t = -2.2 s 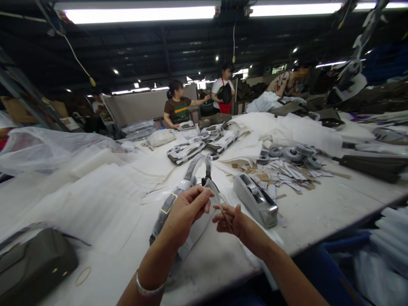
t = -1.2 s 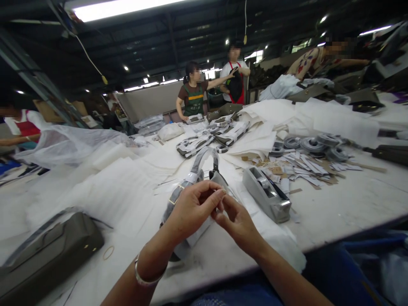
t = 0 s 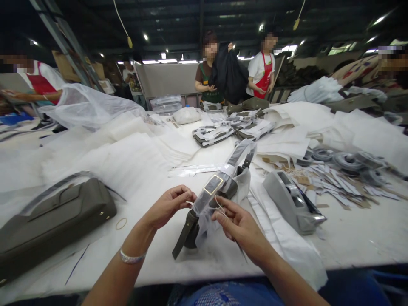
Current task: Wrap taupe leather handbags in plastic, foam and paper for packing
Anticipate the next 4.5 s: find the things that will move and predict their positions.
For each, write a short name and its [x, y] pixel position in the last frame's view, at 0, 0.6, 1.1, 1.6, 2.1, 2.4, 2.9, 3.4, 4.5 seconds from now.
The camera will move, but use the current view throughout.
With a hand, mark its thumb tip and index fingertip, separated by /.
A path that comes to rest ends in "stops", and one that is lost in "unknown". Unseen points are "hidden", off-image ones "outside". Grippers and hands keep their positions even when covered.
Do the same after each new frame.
brown hang tag with string: [240, 247] [236, 242] [233, 239] hidden hidden hidden [200, 214] [196, 210] [161, 246]
left hand: [192, 194]/[193, 199] [216, 211]/[214, 209] [203, 194]/[198, 203] [182, 195]/[185, 204] [187, 201]/[190, 191] [187, 200]/[191, 191] [188, 201]/[195, 197] [193, 208]/[198, 203] [152, 255]/[143, 242]
right hand: [217, 212]/[213, 197] [208, 209]/[202, 198] [217, 215]/[211, 200] [208, 229]/[202, 212] [206, 226]/[209, 202] [215, 226]/[203, 215] [207, 217]/[201, 215] [198, 211]/[191, 214] [203, 204]/[187, 196]

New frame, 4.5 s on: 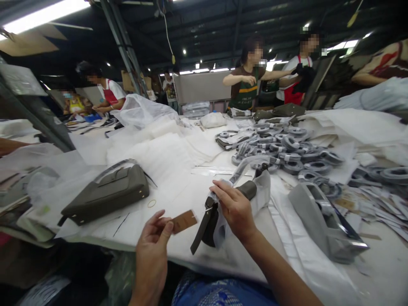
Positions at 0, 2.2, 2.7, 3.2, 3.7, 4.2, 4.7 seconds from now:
taupe handbag with gold clasp: [110, 194] [110, 194] [153, 200] [181, 205] [201, 208] [213, 225] [214, 226]
right hand: [221, 196]/[208, 186] [240, 221]/[234, 219] [240, 220]/[233, 216] [236, 220]/[234, 211] [240, 226]/[238, 206] [237, 260]/[235, 224] [229, 262]/[222, 235]

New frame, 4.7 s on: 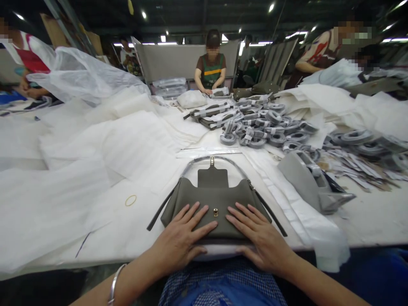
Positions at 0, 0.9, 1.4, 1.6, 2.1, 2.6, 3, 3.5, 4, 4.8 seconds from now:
taupe handbag with gold clasp: [214, 211] [217, 214] [214, 207] [213, 206] [213, 223] [216, 213] stops
thin white wrapping sheet: hidden [134, 145] [143, 154] [144, 149] [193, 191] [206, 210] [208, 209] [218, 205] [219, 196] [197, 193]
left hand: [202, 248]/[218, 223] [207, 234]/[220, 222] [212, 228]/[210, 215] [212, 228]/[216, 215] [209, 255]/[214, 223] [210, 256]/[209, 223] [210, 256]/[210, 225] [226, 249]/[228, 225] [208, 215]/[216, 202] [205, 209]/[214, 203]
right hand: [238, 244]/[227, 218] [200, 197]/[214, 205] [162, 164]/[166, 154] [163, 149]/[164, 148] [240, 211]/[228, 202] [217, 224]/[214, 205] [218, 226]/[209, 202] [217, 224]/[210, 202] [245, 239]/[231, 231] [216, 208]/[211, 213]

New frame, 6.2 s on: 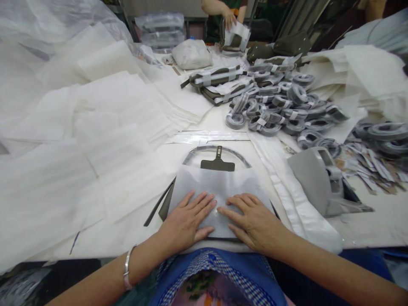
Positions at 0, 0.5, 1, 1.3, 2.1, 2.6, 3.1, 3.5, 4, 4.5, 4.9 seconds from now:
taupe handbag with gold clasp: [217, 207] [217, 207] [217, 207] [217, 207] [216, 205] [214, 209] [215, 187] [212, 183] [219, 205] [216, 207] [213, 204]
thin white wrapping sheet: [217, 202] [216, 202] [220, 201] [220, 187] [217, 188] [217, 194] [194, 184] [210, 197] [238, 219] [232, 226] [232, 226]
left hand: [212, 230]/[217, 203] [212, 230]/[217, 204] [204, 224]/[216, 207] [204, 198]/[209, 191] [209, 189]/[202, 184] [210, 191]/[208, 178] [205, 215]/[214, 210] unknown
right hand: [231, 225]/[217, 208] [232, 227]/[218, 216] [233, 229]/[223, 214] [241, 210]/[230, 206] [231, 188]/[232, 187] [225, 190]/[232, 190] [227, 191]/[229, 188] [219, 155]/[219, 154] [232, 195]/[219, 194] [228, 213]/[216, 210] [223, 213]/[210, 211]

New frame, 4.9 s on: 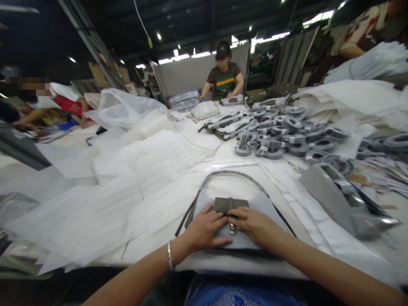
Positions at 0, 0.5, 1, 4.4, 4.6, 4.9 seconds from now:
white foam strip: hidden hidden hidden [296, 145] [298, 132] [242, 205]

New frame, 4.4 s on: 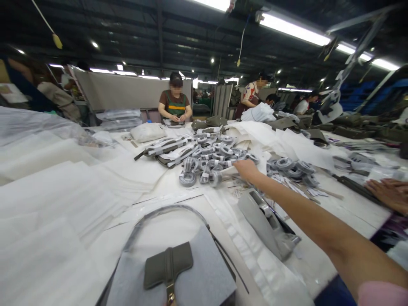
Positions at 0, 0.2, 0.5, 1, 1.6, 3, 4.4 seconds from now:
taupe handbag with gold clasp: [171, 281] [171, 281] [171, 281] [171, 281] [171, 281] [171, 281] [166, 292]
white foam strip: [228, 172] [227, 163] [175, 284] [156, 297] [170, 305] outside [169, 299]
right hand: [234, 171]/[234, 167] [243, 166]/[235, 159] [195, 263]/[177, 256] outside/[159, 286] outside outside/[176, 301] outside/[222, 303]

